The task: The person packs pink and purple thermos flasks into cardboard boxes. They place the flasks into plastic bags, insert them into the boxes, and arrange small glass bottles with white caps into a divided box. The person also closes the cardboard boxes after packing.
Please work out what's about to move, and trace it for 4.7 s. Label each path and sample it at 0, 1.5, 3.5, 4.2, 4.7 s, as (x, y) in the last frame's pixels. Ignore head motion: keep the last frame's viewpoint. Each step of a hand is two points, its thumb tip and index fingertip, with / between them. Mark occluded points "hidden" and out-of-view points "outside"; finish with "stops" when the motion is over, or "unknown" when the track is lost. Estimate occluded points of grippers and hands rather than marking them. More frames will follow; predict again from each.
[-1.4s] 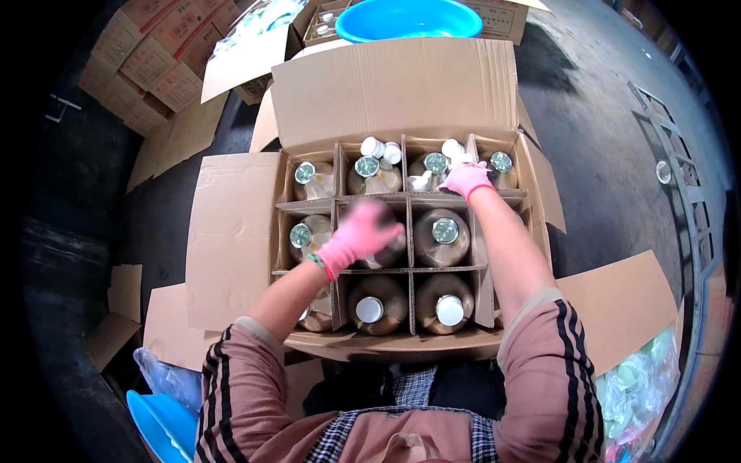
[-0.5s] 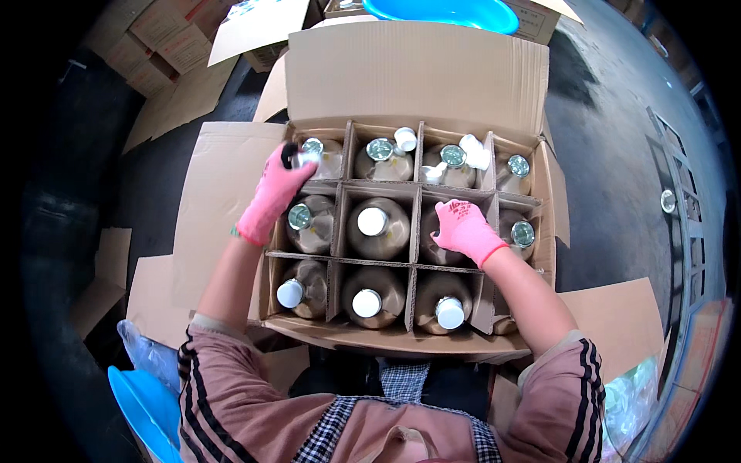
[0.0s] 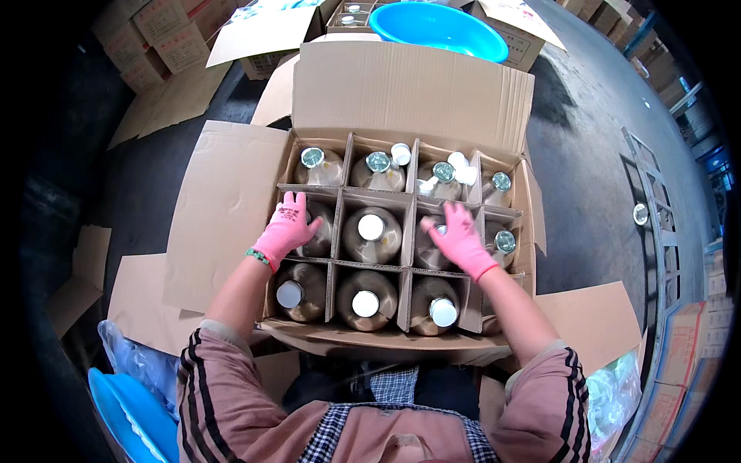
white stopper: (465, 175) (497, 238) (507, 242) stops
white stopper: (401, 154) (400, 152) (310, 155) stops
white stopper: hidden hidden (362, 124) (371, 144) (379, 159)
left hand: (314, 223)/(300, 197) (401, 162)/(389, 139) (377, 127)/(360, 121) (400, 176)/(388, 152) (381, 185)/(364, 149)
right hand: (429, 219)/(447, 203) (492, 233)/(503, 232) (492, 169)/(500, 171) (490, 178)/(508, 163) (431, 369)/(441, 353)

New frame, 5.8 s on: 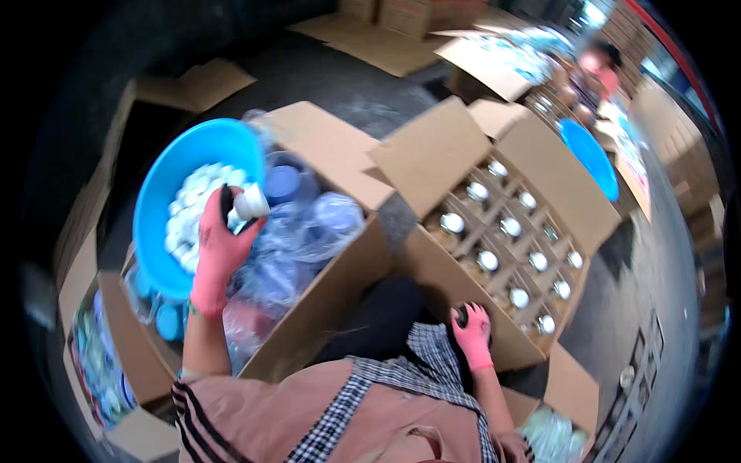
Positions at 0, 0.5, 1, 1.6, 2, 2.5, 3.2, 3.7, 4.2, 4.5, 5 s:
blue basin of white stoppers: (197, 208) (197, 208) (197, 208) (197, 208) (197, 208) (197, 208) (197, 208) (166, 226) (86, 381) (97, 399) (100, 397)
white stopper: (250, 204) (506, 342) (564, 247) (546, 230) stops
left hand: (258, 223)/(240, 195) (495, 349)/(515, 330) (487, 363)/(509, 344) (470, 347)/(482, 329) (470, 346)/(480, 332) (467, 346)/(478, 328) (224, 269)/(249, 273) (168, 276)/(179, 266) (119, 389)/(109, 389) (115, 394)/(102, 401) (267, 306)/(254, 274)
right hand: (454, 313)/(463, 307) (515, 340)/(504, 332) (557, 245)/(572, 244) (538, 233)/(548, 226) (540, 225)/(549, 228) (514, 305)/(535, 288) (466, 328)/(487, 312) (469, 329)/(494, 315) (470, 326)/(488, 311) (483, 334)/(502, 320) (478, 337)/(497, 324)

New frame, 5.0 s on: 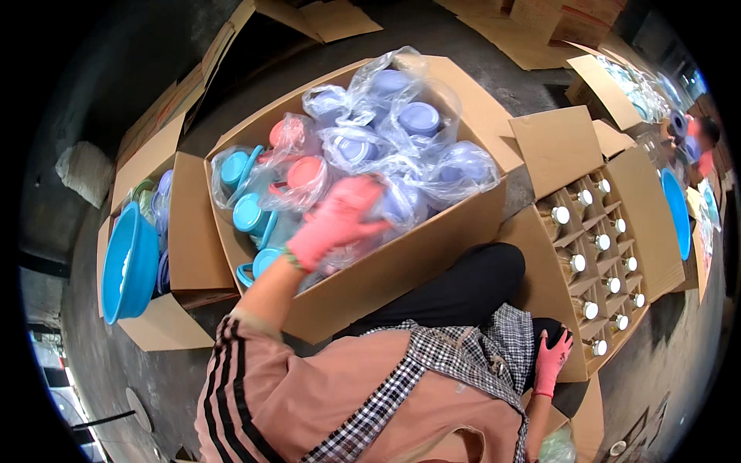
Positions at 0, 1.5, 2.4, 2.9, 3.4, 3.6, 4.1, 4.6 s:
purple thermos shell: (463, 169) (577, 288) (502, 263) (535, 324) (525, 307) (540, 310) (561, 389) (551, 398)
clear plastic bag: (452, 179) (695, 315) (545, 253) (485, 363) (519, 381) (505, 380) (524, 322) (539, 323)
right hand: (546, 333)/(565, 327) (606, 322)/(637, 294) (503, 344)/(533, 330) (596, 349)/(586, 321) (556, 380)/(571, 373) (583, 439)/(630, 428) (592, 431)/(607, 426) (578, 437)/(584, 435)

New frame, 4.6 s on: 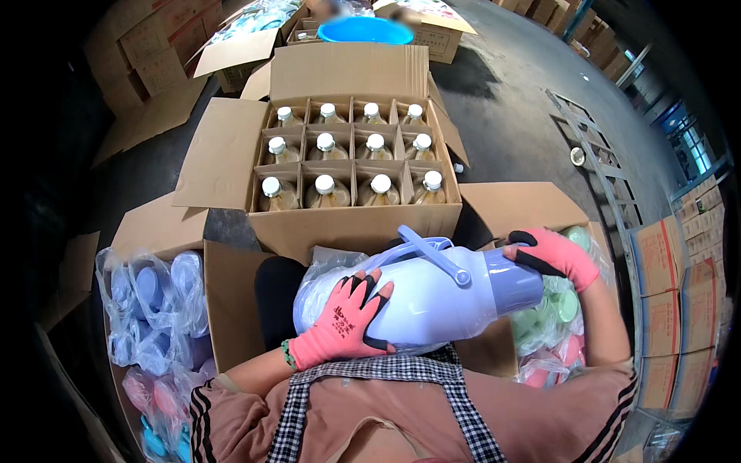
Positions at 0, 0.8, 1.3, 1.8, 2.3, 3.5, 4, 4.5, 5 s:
purple thermos shell: (417, 299) (417, 302) (422, 305) (404, 136) (339, 257) (334, 271) (343, 266) (343, 252) (343, 252)
clear plastic bag: (324, 284) (322, 268) (334, 259) (239, 262) (351, 347) (343, 334) stops
round purple thermos base: hidden hidden hidden (384, 9) (338, 201) (323, 205) (336, 199) (337, 161) (325, 169)
left hand: (390, 347)/(389, 283) (384, 347)/(398, 289) (300, 276)/(296, 272) (295, 314)/(289, 310) (344, 351)/(349, 340) (254, 194)/(271, 186) (316, 230)/(291, 193) (328, 239)/(315, 200) (326, 240)/(306, 215)
right hand: (507, 257)/(515, 239) (400, 265)/(408, 251) (453, 262)/(444, 244) (488, 177)/(494, 169) (344, 332)/(347, 327) (351, 222)/(365, 188) (386, 184)/(380, 176) (351, 241)/(377, 168) (351, 180)/(341, 168)

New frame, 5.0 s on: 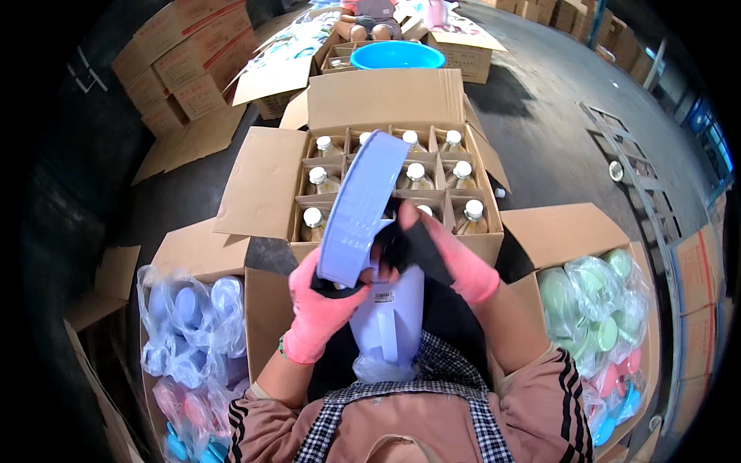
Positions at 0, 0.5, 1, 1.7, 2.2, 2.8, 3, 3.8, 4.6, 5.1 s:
purple thermos shell: (388, 315) (388, 315) (388, 315) (388, 315) (388, 315) (366, 287) (365, 294) (381, 291) (388, 306) (387, 311)
round purple thermos base: (364, 208) (268, 175) (312, 214) (292, 233) (240, 227) (283, 256) (278, 263) (382, 227) (386, 250) (384, 253)
silver glass thermos liner: (471, 221) (471, 221) (469, 230) (495, 173) (316, 122) (372, 206) (374, 233) hidden hidden hidden
left hand: (365, 278)/(346, 253) (263, 210)/(266, 200) (297, 237)/(302, 228) (290, 245)/(298, 228) (273, 171)/(283, 164) (300, 231)/(327, 231) (304, 238)/(323, 236) (328, 235)/(346, 208) (357, 305)/(356, 253) (361, 313)/(364, 270)
right hand: (389, 222)/(380, 207) (461, 169)/(465, 178) (461, 229)/(472, 206) (533, 146)/(552, 132) (434, 180)/(432, 164) (403, 206)/(414, 161) (394, 254)/(391, 221) (430, 188)/(402, 195) (425, 301)/(420, 254) (418, 306)/(415, 266)

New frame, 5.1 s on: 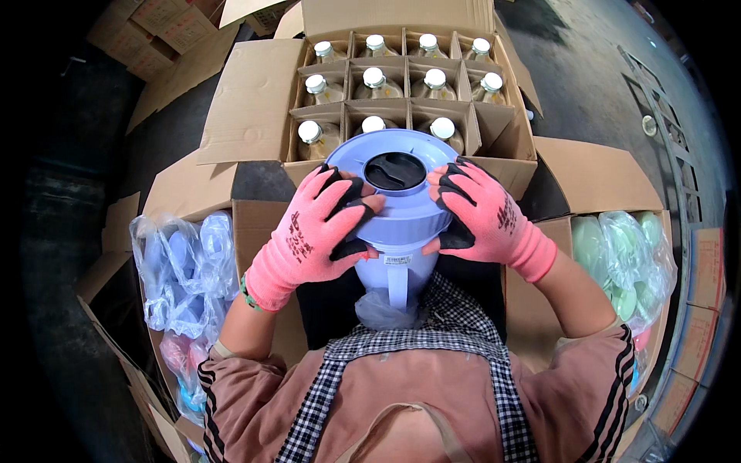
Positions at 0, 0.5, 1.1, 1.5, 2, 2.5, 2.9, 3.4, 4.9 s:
purple thermos shell: (396, 257) (394, 259) (392, 228) (391, 218) (388, 231) (393, 238) (377, 237) (384, 247) (415, 244)
round purple thermos base: (395, 179) (393, 184) (386, 157) (382, 142) (381, 148) (388, 152) (370, 159) (382, 175) (426, 196)
left hand: (364, 256)/(366, 203) (375, 261)/(376, 215) (371, 223)/(351, 168) (366, 211)/(346, 146) (373, 213)/(361, 154) (385, 227)/(378, 166) (295, 133)/(313, 116) (313, 147)/(336, 122) (352, 216)/(368, 188)
right hand: (436, 251)/(436, 199) (431, 252)/(425, 205) (373, 302)/(372, 293) (410, 284)/(408, 257) (442, 194)/(432, 136) (432, 209)/(430, 158) (438, 110)/(402, 113) (446, 134)/(423, 135) (451, 307)/(455, 288)

